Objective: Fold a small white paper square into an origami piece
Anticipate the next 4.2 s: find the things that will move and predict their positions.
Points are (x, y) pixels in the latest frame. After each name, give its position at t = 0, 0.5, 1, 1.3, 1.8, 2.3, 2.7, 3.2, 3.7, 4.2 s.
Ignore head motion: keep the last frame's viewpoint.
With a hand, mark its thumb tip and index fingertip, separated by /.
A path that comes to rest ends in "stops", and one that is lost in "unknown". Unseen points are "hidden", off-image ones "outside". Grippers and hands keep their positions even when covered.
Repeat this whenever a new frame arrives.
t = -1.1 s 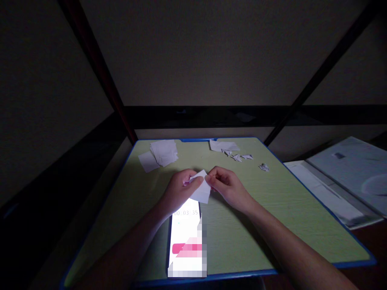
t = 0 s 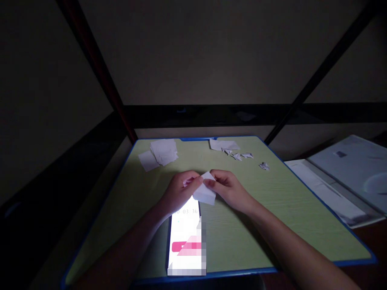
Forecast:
small folded white paper: (206, 189) (207, 192) (210, 196) (207, 194) (203, 183) (202, 182) (204, 185) (204, 188) (206, 190) (200, 184)
left hand: (203, 180)/(201, 189) (202, 180)/(199, 189) (206, 183)/(203, 194) (203, 181)/(200, 192) (198, 175)/(196, 185) (199, 174)/(198, 184) (200, 176)/(199, 187) (201, 180)/(200, 189) (204, 182)/(203, 188) (197, 172)/(193, 185)
right hand: (205, 181)/(211, 190) (205, 178)/(210, 185) (209, 175)/(215, 189) (207, 174)/(212, 187) (209, 173)/(209, 180) (208, 173)/(214, 182) (208, 173)/(209, 175) (205, 176)/(206, 177) (207, 175)/(208, 182) (204, 177)/(208, 185)

